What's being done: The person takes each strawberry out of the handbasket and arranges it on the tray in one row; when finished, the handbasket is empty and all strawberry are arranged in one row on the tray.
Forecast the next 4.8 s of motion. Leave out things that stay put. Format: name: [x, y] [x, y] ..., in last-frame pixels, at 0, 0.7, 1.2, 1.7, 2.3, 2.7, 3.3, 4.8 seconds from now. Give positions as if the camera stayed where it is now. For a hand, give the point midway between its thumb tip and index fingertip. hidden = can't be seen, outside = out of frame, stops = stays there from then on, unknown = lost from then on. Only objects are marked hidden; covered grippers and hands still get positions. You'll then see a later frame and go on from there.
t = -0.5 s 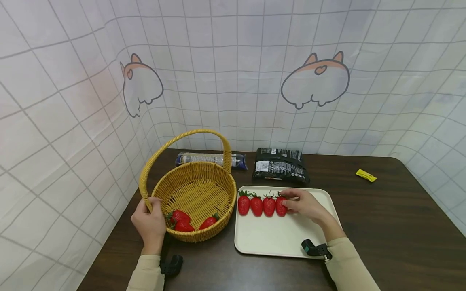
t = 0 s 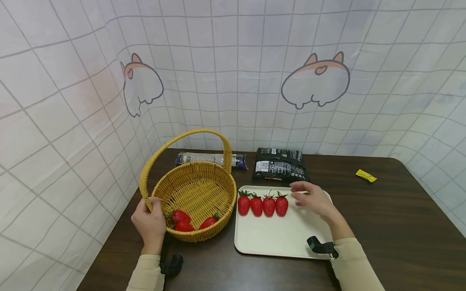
red strawberry: [208, 222] [208, 222] [208, 222] [208, 222] [208, 222] [203, 224] [201, 223] [216, 196]
right hand: [287, 188] [246, 185] [212, 194] [199, 207] [203, 217] [203, 222] [202, 222] [214, 193]

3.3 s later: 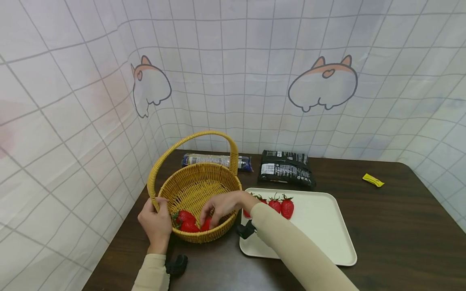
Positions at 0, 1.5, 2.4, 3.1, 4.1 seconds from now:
red strawberry: [206, 224] [222, 197] [269, 196] [298, 195] [308, 208]
right hand: [207, 223] [219, 194] [265, 187] [294, 187] [301, 197]

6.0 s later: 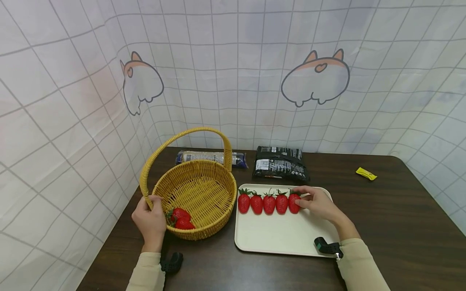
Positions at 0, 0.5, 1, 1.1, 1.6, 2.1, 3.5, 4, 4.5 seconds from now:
right hand: [291, 195] [294, 193] [302, 182] [301, 179] [276, 184] [227, 193] [183, 218] [184, 222] [185, 223]

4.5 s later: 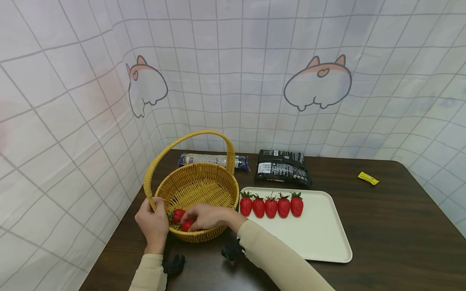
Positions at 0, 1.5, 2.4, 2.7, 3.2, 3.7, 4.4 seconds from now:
red strawberry: [187, 226] [231, 203] [293, 186] [309, 190] [319, 198] [316, 206] [311, 207]
right hand: [187, 224] [230, 197] [288, 180] [304, 182] [312, 191] [309, 200] [305, 200]

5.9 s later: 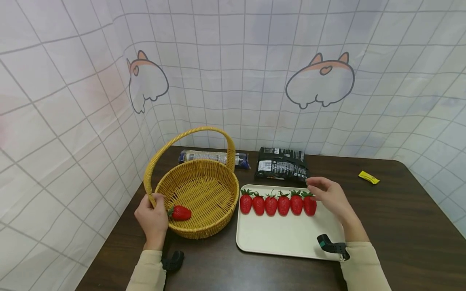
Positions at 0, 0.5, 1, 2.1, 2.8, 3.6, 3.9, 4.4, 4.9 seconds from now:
right hand: [304, 182] [265, 185] [230, 184] [183, 199] [180, 211] [179, 217] [180, 214] [180, 217] [181, 205]

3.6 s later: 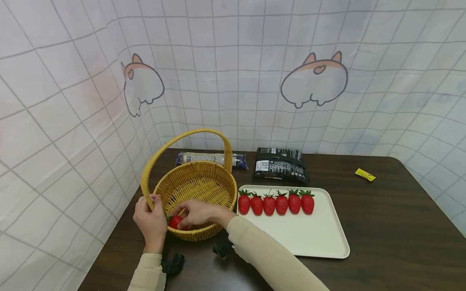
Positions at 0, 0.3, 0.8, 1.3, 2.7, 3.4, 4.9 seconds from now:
red strawberry: [176, 222] [177, 221] [181, 223] [184, 220] [234, 196] [281, 193] [325, 200]
right hand: [177, 219] [178, 217] [178, 219] [180, 207] [232, 189] [277, 187] [317, 193]

